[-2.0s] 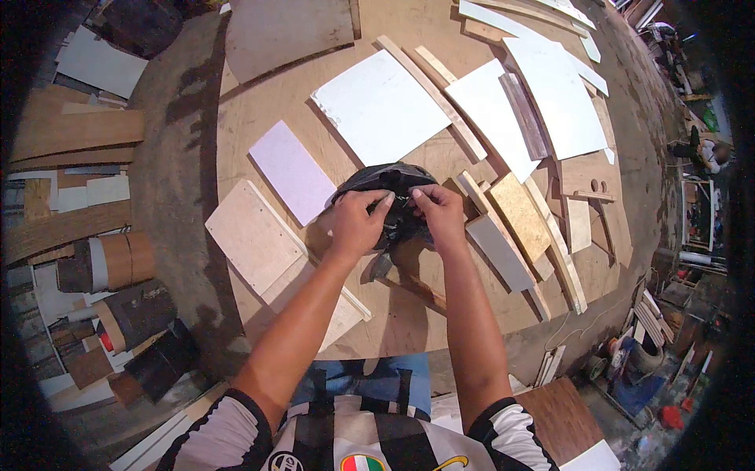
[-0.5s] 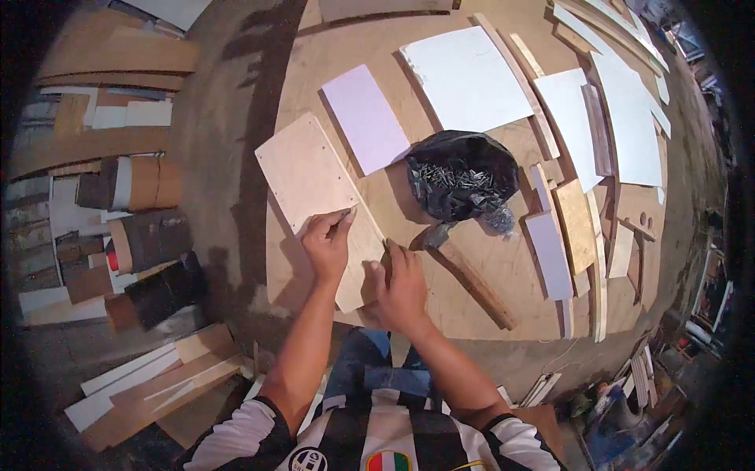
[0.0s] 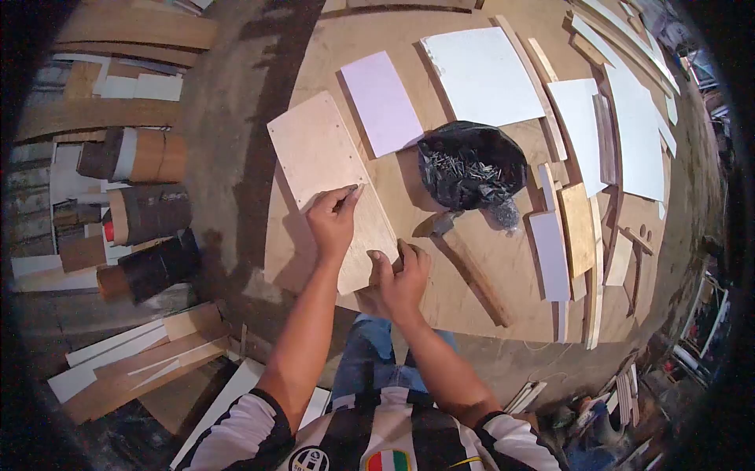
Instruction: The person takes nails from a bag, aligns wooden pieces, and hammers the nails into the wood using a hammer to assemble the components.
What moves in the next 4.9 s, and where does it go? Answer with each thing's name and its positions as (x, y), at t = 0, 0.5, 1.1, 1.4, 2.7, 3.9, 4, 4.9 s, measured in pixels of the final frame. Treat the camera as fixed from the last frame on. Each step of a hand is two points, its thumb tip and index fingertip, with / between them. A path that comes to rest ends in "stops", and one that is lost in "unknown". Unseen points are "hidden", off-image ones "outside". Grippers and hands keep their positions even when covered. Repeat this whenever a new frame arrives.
wooden-handled hammer: (468, 268) (468, 268) (468, 268) (468, 268) (468, 268) (388, 218) (382, 217) (405, 227)
left hand: (357, 192)/(351, 188) (358, 192)/(352, 187) (360, 190)/(355, 186) (359, 191)/(353, 188) (358, 195)/(355, 191) (361, 200)/(363, 192) (361, 196)/(362, 190) (337, 174)/(324, 146)
right hand: (377, 255)/(400, 241) (380, 251)/(400, 241) (381, 252)/(400, 241) (381, 252)/(399, 242) (389, 260)/(409, 246) (414, 248)/(412, 213) (407, 250)/(404, 212) (427, 257)/(427, 224)

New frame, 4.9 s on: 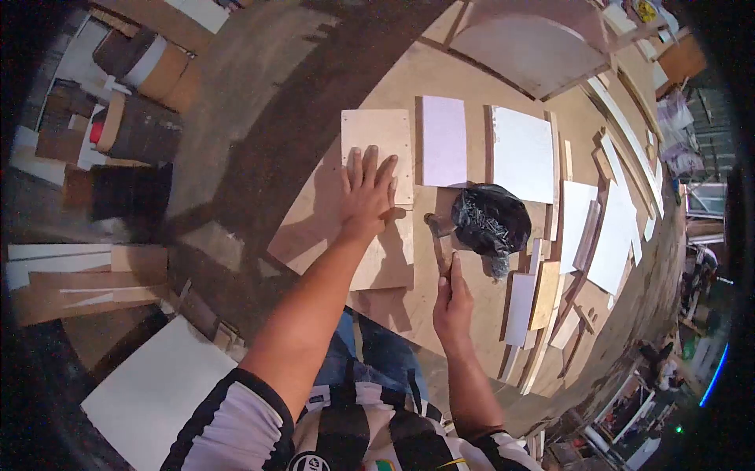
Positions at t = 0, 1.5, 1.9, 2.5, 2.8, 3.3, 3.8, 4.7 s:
wooden-handled hammer: (444, 252) (428, 237) (449, 263) (429, 234) (431, 237) (443, 250) (425, 220) (432, 226)
right hand: (445, 281)/(454, 255) (432, 268)/(444, 242) (432, 290)/(450, 268) (427, 264)/(439, 240) (426, 271)/(438, 245) (435, 277)/(450, 252) (439, 252)/(441, 217) (442, 265)/(444, 231)

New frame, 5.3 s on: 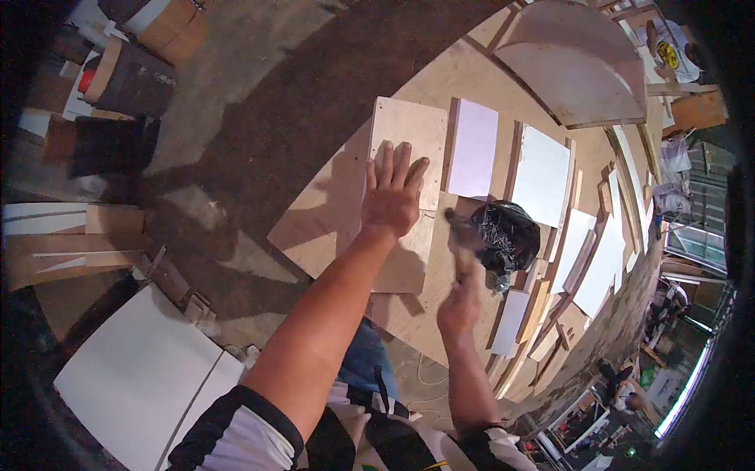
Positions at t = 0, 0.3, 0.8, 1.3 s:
right hand: (459, 284)/(474, 257) (452, 283)/(468, 257) (443, 278)/(464, 253) (453, 279)/(475, 253)

